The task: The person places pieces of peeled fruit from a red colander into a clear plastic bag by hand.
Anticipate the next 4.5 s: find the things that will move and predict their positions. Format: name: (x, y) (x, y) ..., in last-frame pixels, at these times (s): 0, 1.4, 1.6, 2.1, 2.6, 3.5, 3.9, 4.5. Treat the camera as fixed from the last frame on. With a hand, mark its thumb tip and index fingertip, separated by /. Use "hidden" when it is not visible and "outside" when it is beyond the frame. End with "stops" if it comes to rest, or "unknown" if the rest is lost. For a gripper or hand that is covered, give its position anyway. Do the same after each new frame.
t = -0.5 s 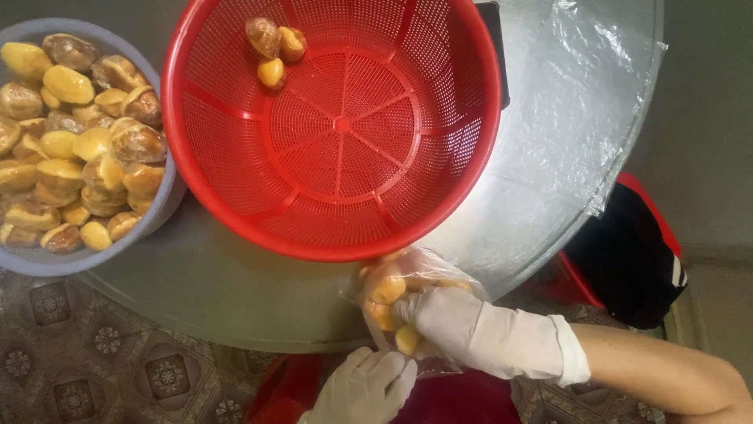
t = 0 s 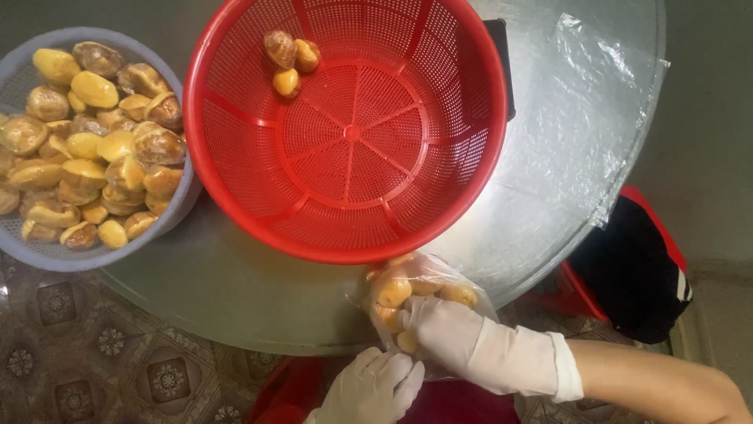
clear plastic bag of fruit: (424, 309) (418, 313) (417, 307) (419, 320) (420, 313) (423, 313) (423, 323) (423, 324)
large yellow-brown peeled fruit piece: (280, 48) hidden hidden (377, 175) (432, 319) (429, 319) (422, 321) (420, 323)
small round yellow-brown fruit piece: (286, 82) (286, 82) (286, 82) (325, 117) (393, 150) stops
left hand: (404, 369)/(413, 368) (288, 56)/(290, 51) (289, 59)/(290, 51) (375, 196)/(381, 141) (426, 339)/(439, 316) (412, 325)/(438, 291) (332, 310)/(334, 281) (367, 312)/(364, 273)
right hand: (410, 330)/(409, 330) (477, 330)/(465, 301) (475, 327)/(460, 301) (469, 330)/(460, 291) (479, 329)/(463, 294) (474, 334)/(462, 295) (486, 296)/(461, 285) (457, 285)/(454, 286)

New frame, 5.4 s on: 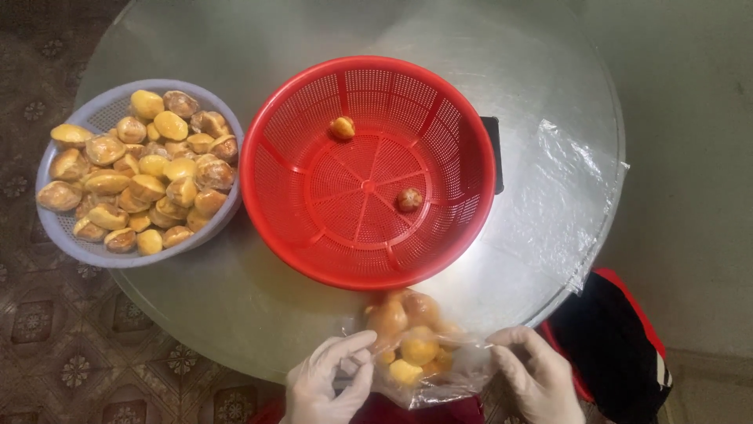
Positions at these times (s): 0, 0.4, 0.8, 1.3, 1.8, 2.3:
left hand: (364, 364)/(369, 337) (352, 374)/(371, 352) (387, 382)/(400, 374) (387, 385)/(384, 382) (370, 393)/(373, 390) (373, 390)/(385, 403)
right hand: (496, 351)/(492, 346) (530, 365)/(518, 356) (490, 405)/(497, 349) (473, 400)/(473, 390) (515, 392)/(497, 376) outside/(487, 423)

